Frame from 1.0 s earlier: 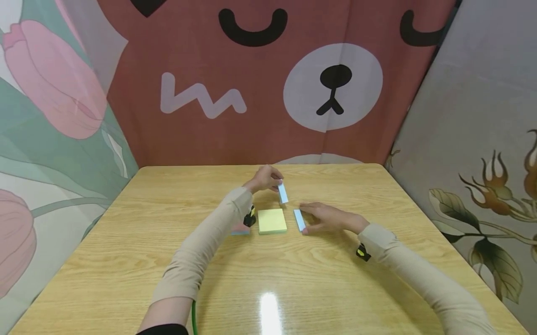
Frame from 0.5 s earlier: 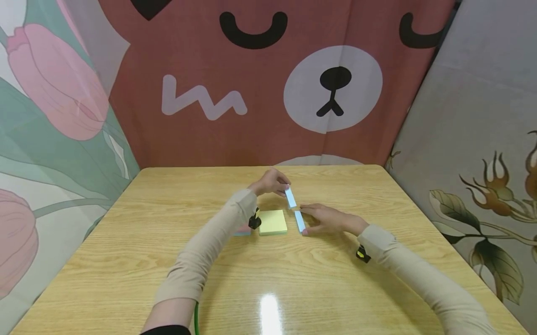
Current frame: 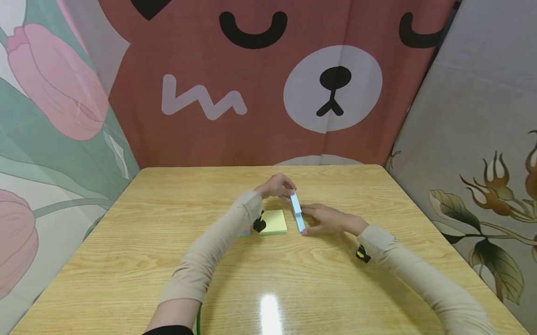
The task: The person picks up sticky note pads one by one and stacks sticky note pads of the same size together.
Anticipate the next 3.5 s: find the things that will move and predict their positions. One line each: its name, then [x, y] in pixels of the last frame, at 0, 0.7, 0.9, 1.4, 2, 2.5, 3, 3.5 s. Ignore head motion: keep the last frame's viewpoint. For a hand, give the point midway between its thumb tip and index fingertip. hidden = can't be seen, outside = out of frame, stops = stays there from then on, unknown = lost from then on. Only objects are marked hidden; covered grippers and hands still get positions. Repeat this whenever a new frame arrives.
narrow blue sticky note pad: [295, 205] [297, 208] [297, 210] [298, 213] [299, 218] stops
left hand: [297, 192] [298, 198] [298, 200] [299, 203] [301, 208] stops

